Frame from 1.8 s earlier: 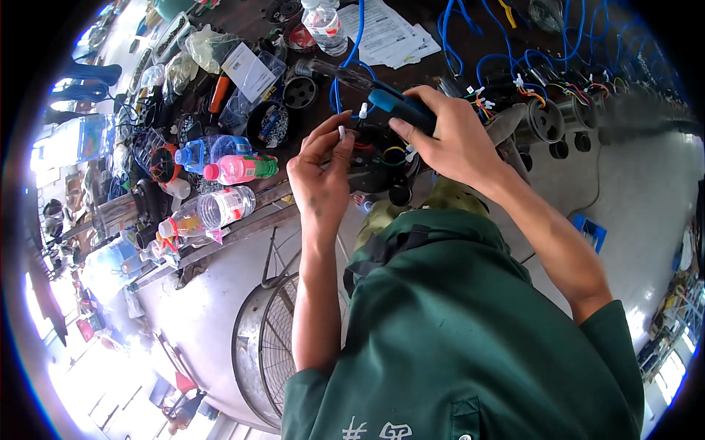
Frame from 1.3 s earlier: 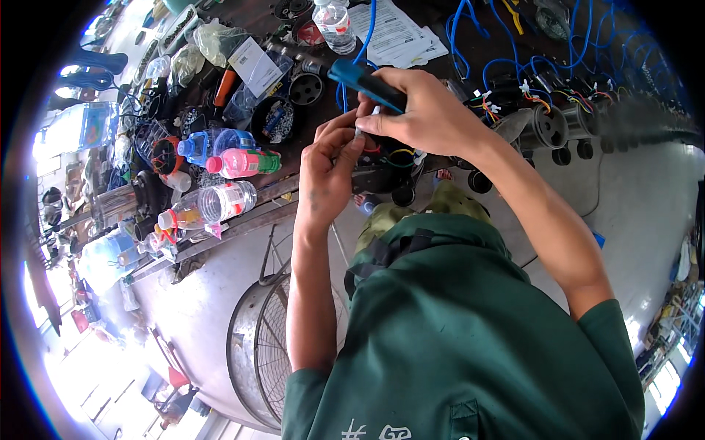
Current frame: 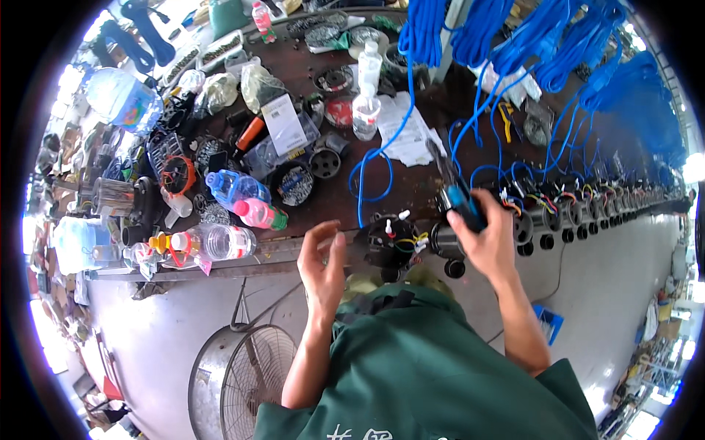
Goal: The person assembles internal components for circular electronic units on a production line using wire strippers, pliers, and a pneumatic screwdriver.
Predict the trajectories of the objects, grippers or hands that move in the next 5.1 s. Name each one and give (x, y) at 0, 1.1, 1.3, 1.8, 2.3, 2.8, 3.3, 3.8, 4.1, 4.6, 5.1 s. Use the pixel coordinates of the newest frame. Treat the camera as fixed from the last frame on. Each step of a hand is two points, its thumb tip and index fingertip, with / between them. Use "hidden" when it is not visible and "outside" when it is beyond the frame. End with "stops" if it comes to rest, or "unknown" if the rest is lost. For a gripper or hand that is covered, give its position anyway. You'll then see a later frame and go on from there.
blue-handled crimping pliers: (454, 192) (431, 317) (445, 355) (449, 311) (419, 304) (425, 301) (423, 322) (396, 306) (402, 309) stops
left hand: (340, 236)/(337, 226) (288, 284)/(294, 239) (277, 258)/(288, 238) (364, 305)/(366, 298) (369, 343)/(372, 329) (405, 317)/(399, 309) (380, 307)/(379, 300) (371, 310)/(372, 302) (334, 296)/(331, 290) (383, 327)/(383, 305) (396, 383)/(396, 374)
right hand: (451, 216)/(465, 200) (431, 335)/(443, 312) (433, 371)/(443, 363) (444, 338)/(467, 310) (414, 321)/(418, 310) (444, 303)/(434, 312) (422, 322)/(428, 320) (411, 301)/(401, 293) (431, 296)/(430, 290) (428, 329)/(430, 312) (414, 327)/(414, 320)

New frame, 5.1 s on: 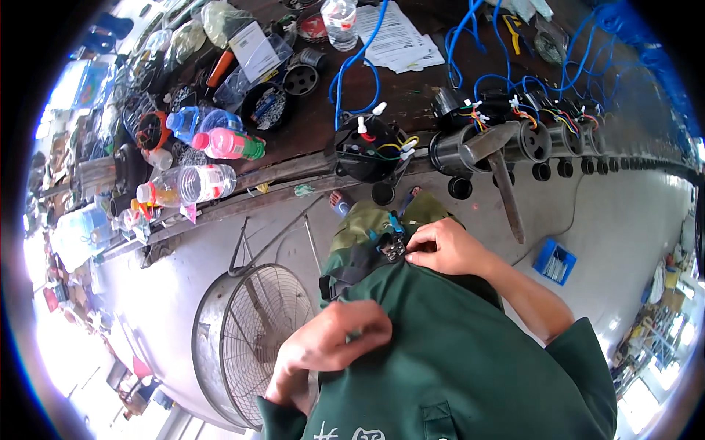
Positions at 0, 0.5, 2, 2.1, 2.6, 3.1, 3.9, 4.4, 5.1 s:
black round pump unit with blue cable: (368, 150) (368, 150) (368, 150) (368, 150) (368, 150) (400, 114) (412, 113) (407, 129) (406, 140)
left hand: (384, 331)/(383, 320) (376, 272)/(370, 236) (382, 223)/(384, 207) (359, 214)/(358, 204) (352, 153)/(329, 139) (386, 116)/(403, 60) (409, 143)/(389, 132) (410, 161)/(365, 110) (394, 171)/(378, 134)
right hand: (410, 259)/(410, 250) (422, 269)/(425, 264) (433, 232)/(433, 222) (457, 217)/(457, 208) (486, 180)/(516, 155) (394, 54)/(405, 101) (407, 66)/(400, 75) (409, 83)/(404, 88) (429, 98)/(421, 99)

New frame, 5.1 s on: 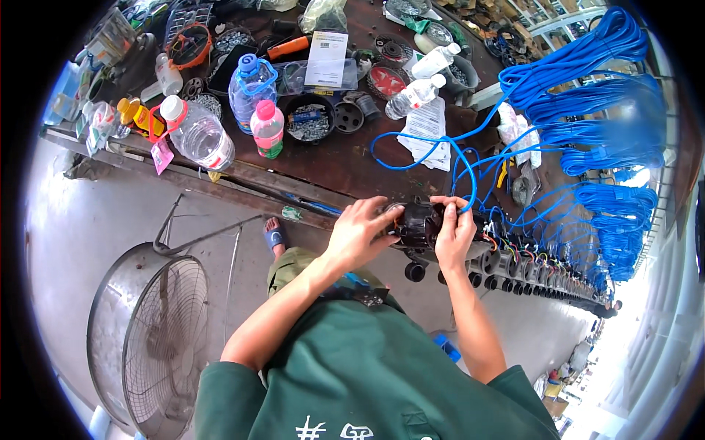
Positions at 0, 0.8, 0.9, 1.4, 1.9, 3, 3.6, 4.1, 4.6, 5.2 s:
black round pump unit with blue cable: (416, 223) (393, 224) (390, 222) (399, 216) (407, 222) (381, 211) (383, 201) (387, 215) (390, 229) (391, 227)
steel hammer with wooden handle: (468, 252) (468, 252) (468, 252) (468, 252) (468, 252) (449, 247) (459, 247) (459, 247) (450, 256) (450, 290)
left hand: (392, 241)/(398, 207) (372, 250)/(373, 202) (363, 238)/(372, 203) (397, 245)/(390, 197) (394, 247)/(406, 190) (383, 241)/(386, 181) (387, 225)/(383, 176) (384, 241)/(394, 188) (384, 247)/(404, 200) (386, 248)/(403, 199)
right hand: (452, 204)/(444, 201) (416, 201)/(411, 199) (414, 198)/(409, 196) (479, 260)/(487, 257) (409, 233)/(425, 205) (444, 279)/(457, 280) (374, 238)/(403, 222) (391, 263)/(399, 255) (450, 285)/(468, 280) (440, 306)/(442, 305)

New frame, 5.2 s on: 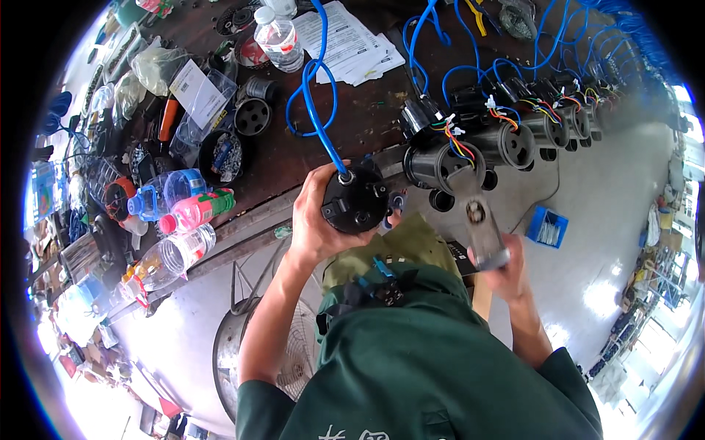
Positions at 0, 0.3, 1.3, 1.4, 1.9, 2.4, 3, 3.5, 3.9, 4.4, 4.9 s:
black round pump unit with blue cable: (355, 200) (356, 200) (365, 191) (368, 189) (360, 191) (366, 190) (372, 188) (362, 190) (368, 187) (362, 197) (364, 188)
steel hammer with wooden handle: (478, 220) (445, 230) (441, 171) (424, 164) (387, 166) (412, 183) (433, 176) (368, 186) (433, 175) (371, 200) (427, 177)
left hand: (368, 221)/(339, 166) (368, 220)/(342, 163) (379, 218)/(350, 159) (381, 217)/(352, 159) (375, 214)/(343, 159) (376, 214)/(346, 159) (388, 210)/(350, 159) (381, 214)/(344, 161) (385, 209)/(346, 161) (377, 207)/(352, 164) (382, 211)/(347, 161)
right hand: (468, 254)/(475, 246) (455, 261)/(460, 246) (426, 220)/(442, 204) (433, 213)/(446, 198) (400, 230)/(408, 204) (389, 252)/(395, 216) (433, 217)/(448, 202) (375, 232)/(388, 206) (430, 222)/(449, 203) (375, 252)/(392, 229) (427, 230)/(443, 213)

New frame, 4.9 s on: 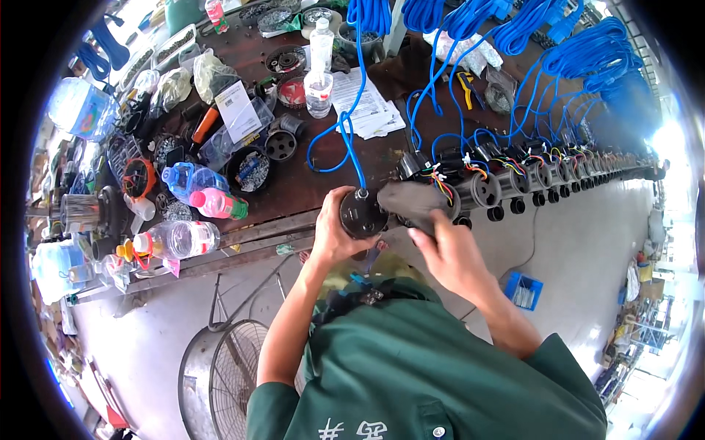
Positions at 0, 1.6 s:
black round pump unit with blue cable: (362, 213) (352, 238)
steel hammer with wooden handle: (412, 202) (425, 223)
left hand: (374, 234)/(352, 191) (369, 251)/(360, 240)
right hand: (411, 233)/(423, 225) (428, 245)/(426, 257)

